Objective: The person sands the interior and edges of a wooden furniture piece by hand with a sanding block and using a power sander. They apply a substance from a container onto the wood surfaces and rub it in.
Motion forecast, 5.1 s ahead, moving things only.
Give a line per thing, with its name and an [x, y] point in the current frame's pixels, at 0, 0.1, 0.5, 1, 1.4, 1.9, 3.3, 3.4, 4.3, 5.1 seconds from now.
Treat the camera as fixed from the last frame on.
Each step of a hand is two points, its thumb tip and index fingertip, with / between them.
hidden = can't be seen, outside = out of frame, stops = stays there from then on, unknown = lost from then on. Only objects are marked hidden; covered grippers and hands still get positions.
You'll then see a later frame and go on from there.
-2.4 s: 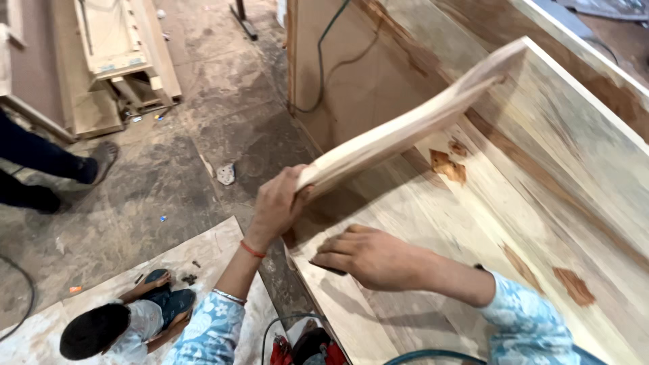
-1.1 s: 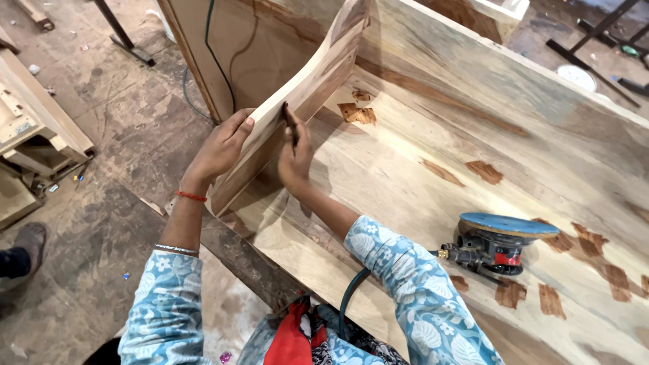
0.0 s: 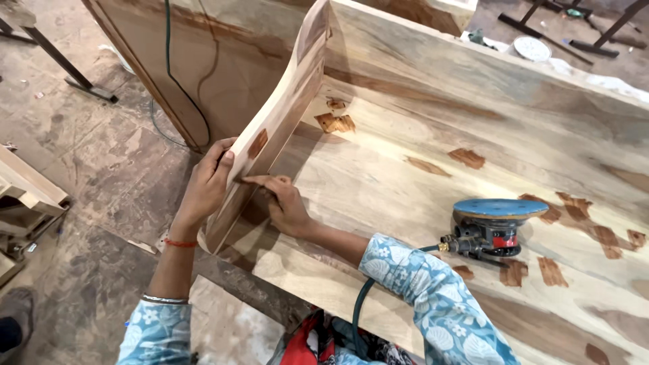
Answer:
dark flat putty scraper: [258, 184] [276, 159] [268, 155] [305, 94] [286, 98] [297, 66] [285, 106] [298, 94] [306, 73] [314, 73]
left hand: [228, 150]/[236, 141] [228, 147]/[234, 138] [227, 142]/[232, 133] [279, 88]/[268, 69] [276, 78]/[271, 71] [267, 68]/[263, 59] [269, 76]/[266, 66] [269, 78]/[266, 69] [289, 42]/[280, 34] [288, 42]/[277, 35]
right hand: [272, 184]/[253, 174] [282, 168]/[266, 153] [276, 165]/[259, 143] [307, 94]/[304, 85] [289, 115]/[288, 87] [303, 72]/[297, 55] [295, 113]/[284, 98] [303, 100]/[293, 90] [307, 75]/[305, 69] [321, 83]/[323, 64]

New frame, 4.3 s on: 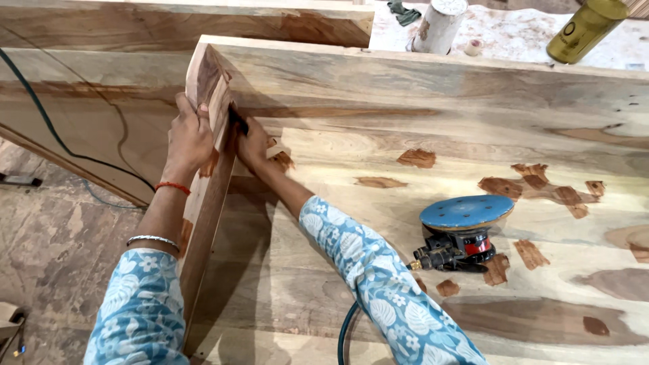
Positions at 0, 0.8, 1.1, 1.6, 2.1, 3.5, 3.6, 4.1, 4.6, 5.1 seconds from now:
dark flat putty scraper: [238, 120] [249, 115] [247, 121] [250, 112] [244, 111] [261, 105] [257, 101] [242, 89] [250, 123] [240, 127]
right hand: [240, 122]/[236, 115] [260, 123]/[256, 101] [263, 135]/[258, 115] [253, 122]/[245, 105] [255, 125]/[253, 107] [261, 112]/[250, 99] [257, 106]/[250, 89] [243, 94]/[241, 75] [256, 125]/[252, 110] [245, 130]/[234, 111]

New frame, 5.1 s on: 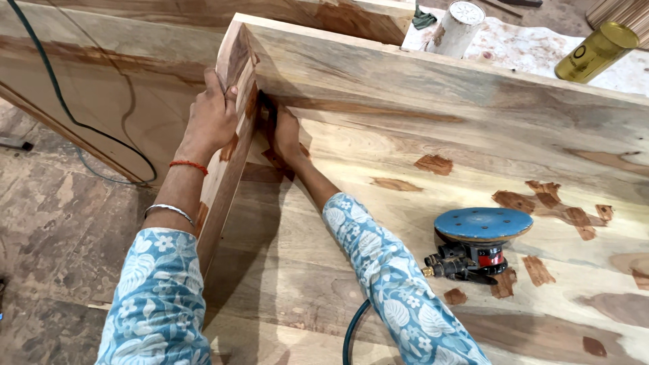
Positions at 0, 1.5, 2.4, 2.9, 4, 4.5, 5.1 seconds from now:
dark flat putty scraper: [267, 108] [264, 105] [255, 96] [270, 47] [553, 306] [420, 351] outside
left hand: [233, 89]/[214, 72] [228, 85]/[211, 73] [226, 83]/[208, 69] [229, 80]/[213, 70] [232, 134]/[206, 132] [197, 334]/[174, 306] outside/[249, 343]
right hand: [271, 112]/[263, 92] [278, 116]/[264, 94] [264, 97]/[256, 86] [276, 47]/[273, 27] [561, 313]/[551, 294] [429, 356]/[422, 357] outside

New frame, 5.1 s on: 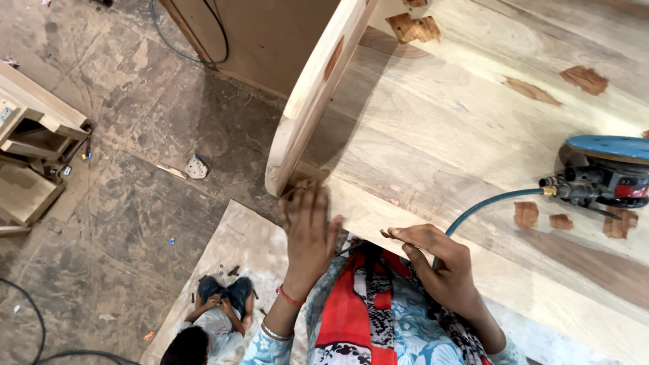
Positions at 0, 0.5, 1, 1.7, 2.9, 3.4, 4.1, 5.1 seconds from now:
dark flat putty scraper: [398, 237] [395, 235] [381, 239] [357, 213] [288, 169] [319, 139] [308, 167] [466, 224]
left hand: [337, 215]/[320, 186] [308, 247]/[280, 219] [315, 224]/[291, 198] [287, 232]/[269, 209] [249, 205]/[266, 167] [252, 201]/[270, 169] [247, 199]/[266, 170] [242, 209]/[248, 194]
right hand: [410, 247]/[399, 233] [411, 243]/[399, 227] [402, 260]/[379, 239] [384, 231]/[339, 208] [294, 193]/[292, 161] [339, 166]/[317, 132] [300, 191]/[293, 166] [468, 230]/[452, 208]

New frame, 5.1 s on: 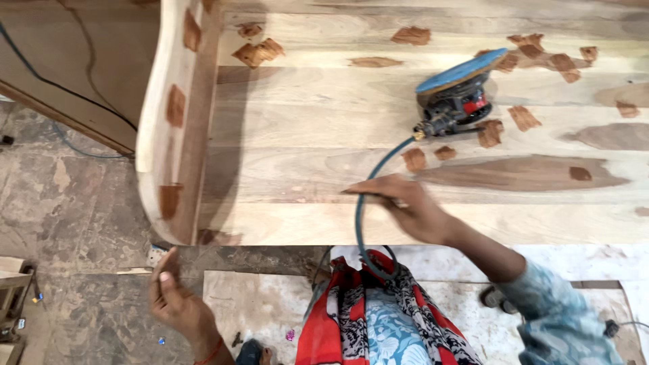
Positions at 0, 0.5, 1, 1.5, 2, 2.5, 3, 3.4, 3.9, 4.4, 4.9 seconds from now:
dark flat putty scraper: [371, 195] [631, 252] outside outside outside outside outside outside outside outside outside
white lidded plastic tub: hidden outside outside outside outside outside outside outside outside outside [609, 47]
left hand: [167, 272]/[169, 254] [355, 226]/[344, 207] [455, 211]/[449, 189] [591, 285]/[603, 257] [613, 269]/[631, 247] outside outside outside outside outside [640, 79]/[647, 34]
right hand: [376, 199]/[353, 186] [638, 261]/[646, 243] outside outside outside outside outside outside outside outside outside

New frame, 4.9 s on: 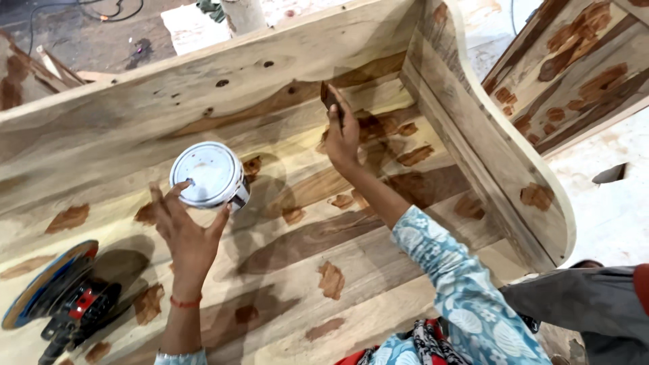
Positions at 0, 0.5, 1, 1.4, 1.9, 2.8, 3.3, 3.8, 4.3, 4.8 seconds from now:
dark flat putty scraper: [332, 101] [291, 84] [279, 77] [279, 66] [279, 90] [278, 86] [300, 112] [299, 106] [297, 104] [304, 104]
left hand: [227, 205]/[181, 182] [241, 64]/[230, 36] [243, 59]/[229, 34] [242, 65]/[231, 38] [244, 62]/[228, 36] [242, 68]/[231, 43] [247, 72]/[230, 45] [267, 95]/[232, 47] [262, 91]/[228, 40] [267, 90]/[234, 38]
right hand: [334, 110]/[330, 92] [302, 107]/[286, 76] [284, 103]/[272, 77] [296, 96]/[279, 65] [282, 104]/[272, 81] [287, 102]/[271, 82] [306, 124]/[293, 107] [303, 125]/[293, 103] [310, 128]/[284, 123] [312, 131]/[299, 109]

